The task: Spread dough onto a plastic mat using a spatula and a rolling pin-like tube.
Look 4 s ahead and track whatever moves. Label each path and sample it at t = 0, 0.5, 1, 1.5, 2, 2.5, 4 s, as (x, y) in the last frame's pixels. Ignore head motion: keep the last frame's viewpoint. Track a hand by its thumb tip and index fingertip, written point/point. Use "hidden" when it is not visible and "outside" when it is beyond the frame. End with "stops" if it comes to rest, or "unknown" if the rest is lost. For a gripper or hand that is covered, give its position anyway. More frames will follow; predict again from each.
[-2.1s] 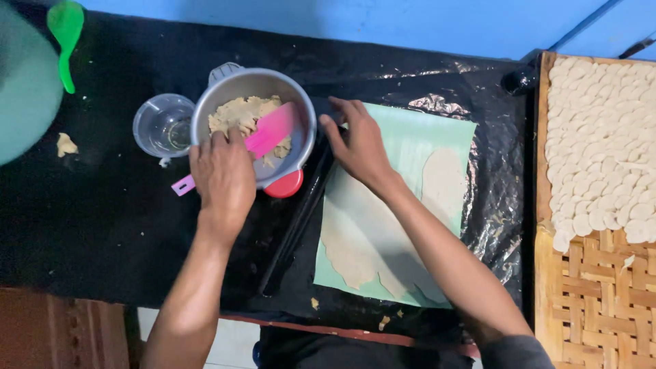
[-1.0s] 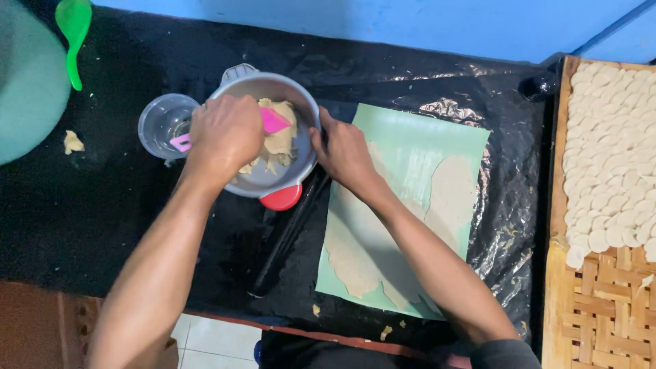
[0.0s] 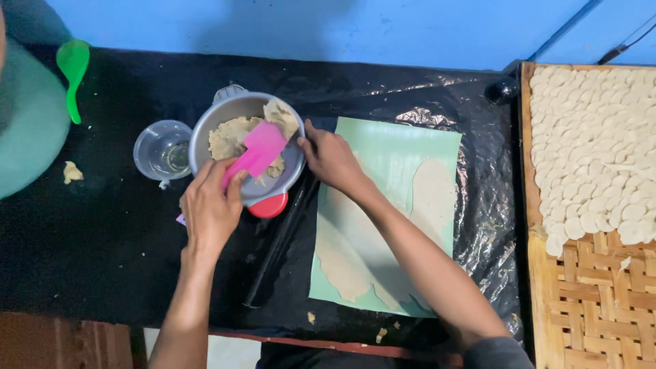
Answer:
pink spatula: (241, 167) (344, 221) (363, 230) (377, 256) (394, 257) (383, 249) (247, 156)
black rolling tube: (281, 235) (281, 235) (281, 235) (281, 235) (281, 235) (281, 235) (354, 217)
small lump of dough: (281, 116) (396, 190) (402, 192) (401, 201) (405, 201) (403, 197) (397, 199)
left hand: (241, 174)/(237, 161) (344, 227)/(348, 212) (360, 259)/(373, 215) (379, 281)/(380, 233) (406, 282)/(398, 232) (400, 271)/(390, 224) (326, 258)/(314, 223)
right hand: (300, 139)/(304, 120) (477, 133)/(480, 125) (467, 137)/(465, 129) (469, 140)/(465, 131) (467, 140)/(463, 131) (466, 143)/(462, 134) (466, 147)/(462, 147)

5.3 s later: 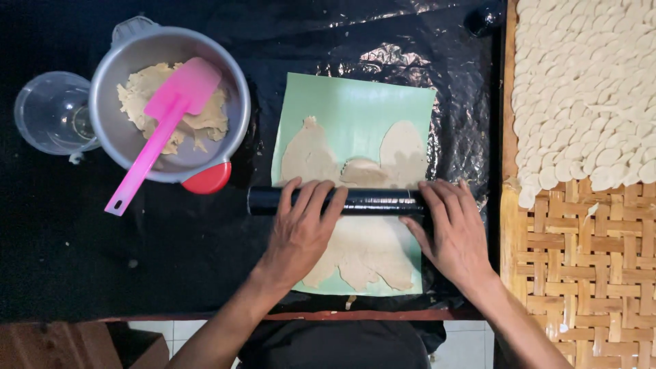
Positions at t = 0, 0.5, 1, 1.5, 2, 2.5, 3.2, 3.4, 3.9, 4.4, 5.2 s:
black rolling tube: (351, 201) (354, 182) (351, 177) (352, 221) (349, 204) (347, 204) (354, 155) (356, 143) (364, 176) (363, 172) (368, 134)
light green plastic mat: (353, 186) (353, 186) (353, 186) (353, 186) (353, 186) (353, 186) (353, 186) (354, 194) (359, 229) stops
left hand: (332, 216)/(341, 188) (356, 188)/(334, 140) (354, 176)/(332, 128) (324, 238)/(332, 213) (354, 202)/(331, 156) (335, 223)/(333, 197) (362, 124)/(338, 79) (366, 98)/(336, 51) (354, 194)/(352, 161) (353, 190)/(358, 159) (361, 156)/(357, 118)
right hand: (404, 220)/(422, 182) (398, 186)/(412, 143) (396, 179)/(420, 135) (403, 244)/(408, 214) (394, 210)/(406, 167) (382, 223)/(415, 173) (396, 120)/(407, 82) (396, 95)/(393, 82) (407, 119)/(405, 101) (412, 171)/(419, 146) (435, 88)/(449, 65)

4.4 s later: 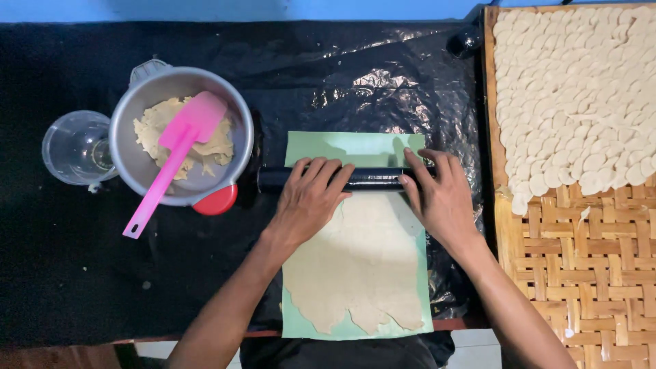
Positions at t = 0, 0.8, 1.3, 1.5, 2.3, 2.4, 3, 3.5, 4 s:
black rolling tube: (356, 179) (359, 144) (363, 220) (360, 191) (366, 186) (365, 178) (362, 142) (360, 132) (365, 173)
left hand: (347, 198)/(350, 168) (353, 164)/(347, 129) (359, 236)/(352, 199) (365, 184)/(345, 141) (357, 198)/(345, 157) (364, 183)/(343, 138) (371, 116)/(354, 83) (360, 152)/(356, 116) (358, 217)/(346, 170)
right hand: (403, 177)/(407, 152) (419, 98)/(432, 76) (394, 233)/(402, 198) (393, 182)/(403, 143) (384, 199)/(397, 161) (384, 182)/(399, 142) (397, 87)/(411, 61) (424, 74)/(423, 76) (397, 185)/(421, 142)

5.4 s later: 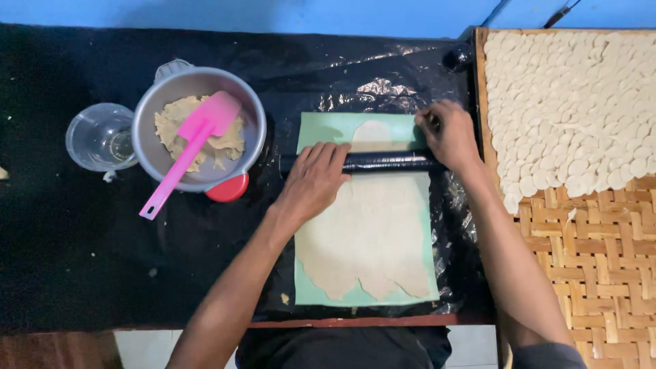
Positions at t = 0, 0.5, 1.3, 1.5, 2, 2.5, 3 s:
black rolling tube: (369, 162) (370, 149) (365, 182) (367, 182) (372, 190) (375, 212) (369, 197)
left hand: (348, 177)/(347, 147) (363, 134)/(346, 100) (343, 199)/(343, 169) (344, 195)/(343, 160) (345, 200)/(349, 167) (341, 224)/(343, 202) (354, 187)/(340, 152)
right hand: (416, 120)/(418, 120) (406, 128)/(429, 99) (406, 202)/(419, 169) (403, 195)/(417, 161) (407, 204)/(424, 170) (410, 230)/(423, 200) (412, 188)/(420, 158)

